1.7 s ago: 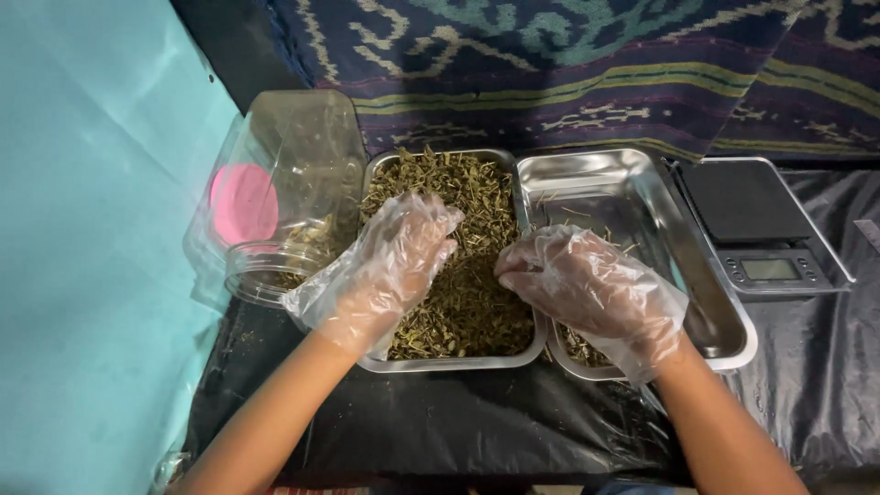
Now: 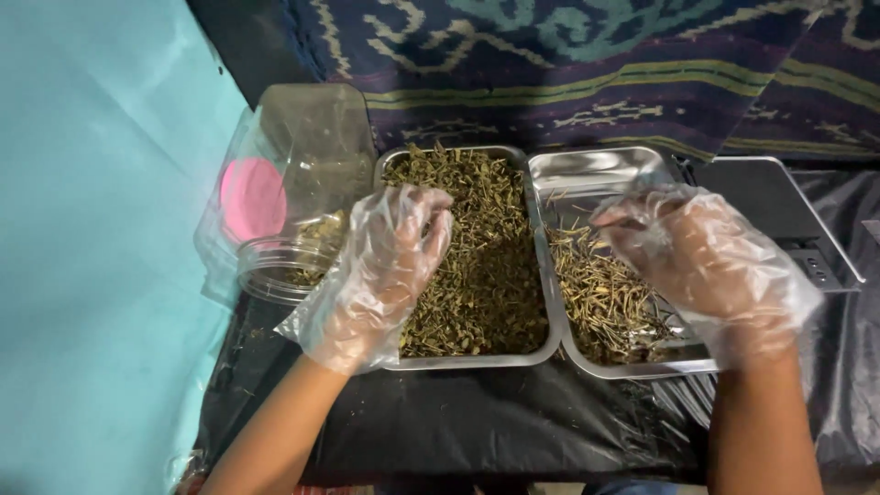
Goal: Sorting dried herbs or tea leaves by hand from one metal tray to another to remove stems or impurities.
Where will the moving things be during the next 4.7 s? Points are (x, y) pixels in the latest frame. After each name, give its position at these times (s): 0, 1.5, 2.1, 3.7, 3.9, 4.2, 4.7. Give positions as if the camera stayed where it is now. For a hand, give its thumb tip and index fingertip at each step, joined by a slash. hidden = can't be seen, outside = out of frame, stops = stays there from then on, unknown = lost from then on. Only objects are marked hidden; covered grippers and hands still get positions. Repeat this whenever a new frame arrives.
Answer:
dried herb sprig: hidden (494, 249) (491, 245) (469, 223) (465, 222) (465, 224) (488, 238)
left hand: (440, 211)/(443, 194) (433, 235)/(439, 227) (483, 246)/(479, 237) (471, 260)/(460, 234) (450, 271)/(450, 236) (451, 266)/(449, 224) (493, 249)/(483, 222)
right hand: (608, 243)/(597, 209) (562, 244)/(534, 239) (533, 231)/(522, 232) (500, 246)/(506, 222) (524, 195)/(517, 164) (493, 237)/(511, 225) (494, 233)/(500, 241)

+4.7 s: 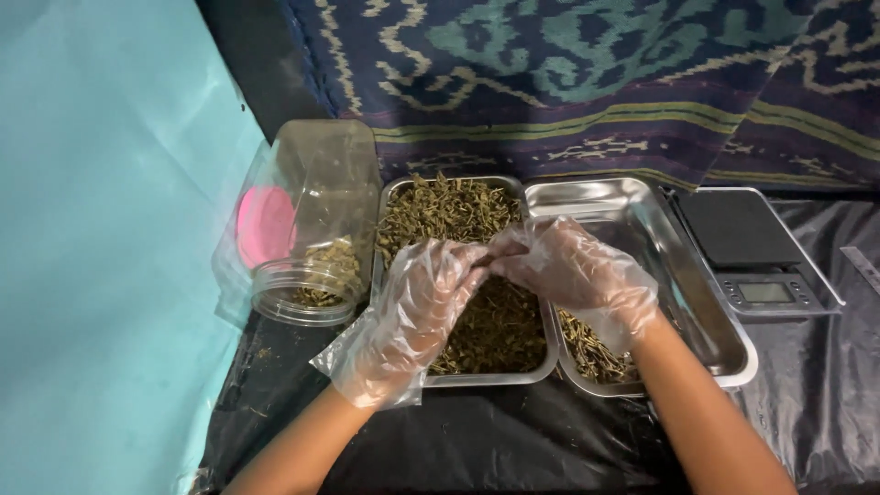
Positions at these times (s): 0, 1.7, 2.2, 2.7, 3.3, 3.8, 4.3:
dried herb sprig: hidden hidden (483, 256) (485, 262) (492, 274) hidden hidden
left hand: (493, 271)/(483, 245) (483, 267)/(481, 251) (470, 260)/(463, 241) (475, 266)/(480, 254) (485, 282)/(487, 270) (474, 274)/(475, 262) (470, 271)/(473, 262)
right hand: (493, 255)/(499, 263) (588, 244)/(572, 242) (589, 204)/(522, 233) (562, 216)/(524, 217) (565, 232)/(537, 222) (608, 330)/(572, 257) (552, 252)/(517, 259)

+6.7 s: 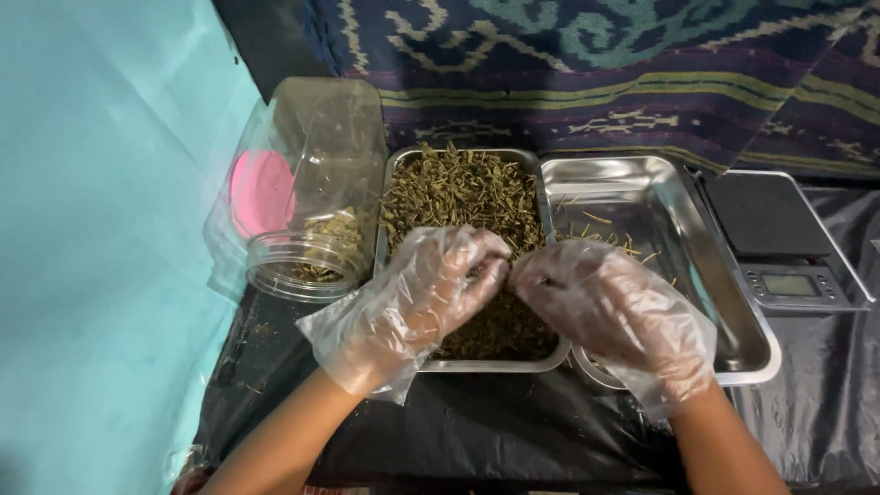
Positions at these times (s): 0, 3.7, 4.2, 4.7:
left hand: (492, 268)/(499, 244) (435, 307)/(439, 286) (413, 184)/(432, 180) (452, 210)/(472, 220)
right hand: (565, 285)/(517, 272) (528, 279)/(501, 282) (513, 296)/(497, 279) (521, 284)/(510, 267)

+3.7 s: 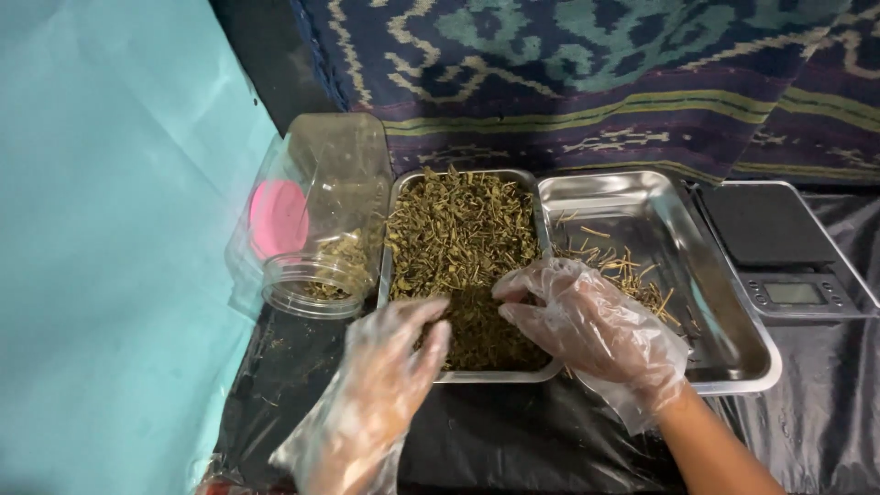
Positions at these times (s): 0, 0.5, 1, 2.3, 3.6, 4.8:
left hand: (439, 323)/(443, 303) (419, 208)/(436, 204) (454, 231)/(471, 240) (481, 264)/(475, 258) (519, 277)/(506, 275) (506, 275)/(501, 270)
right hand: (527, 294)/(500, 298) (512, 311)/(497, 295) (521, 300)/(510, 284) (518, 270)/(518, 271) (561, 249)/(528, 229) (559, 271)/(519, 261)

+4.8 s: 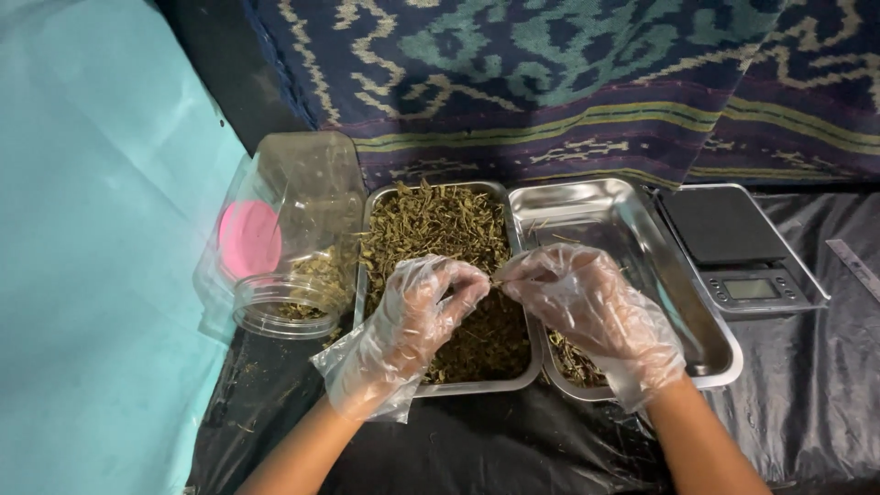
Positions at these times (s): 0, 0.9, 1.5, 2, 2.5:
left hand: (487, 285)/(481, 280) (456, 266)/(447, 251) (477, 284)/(473, 274) (461, 282)/(459, 277) (438, 296)/(459, 270)
right hand: (539, 278)/(498, 270) (504, 260)/(474, 247) (546, 255)/(524, 238) (587, 237)/(572, 218) (542, 268)/(502, 267)

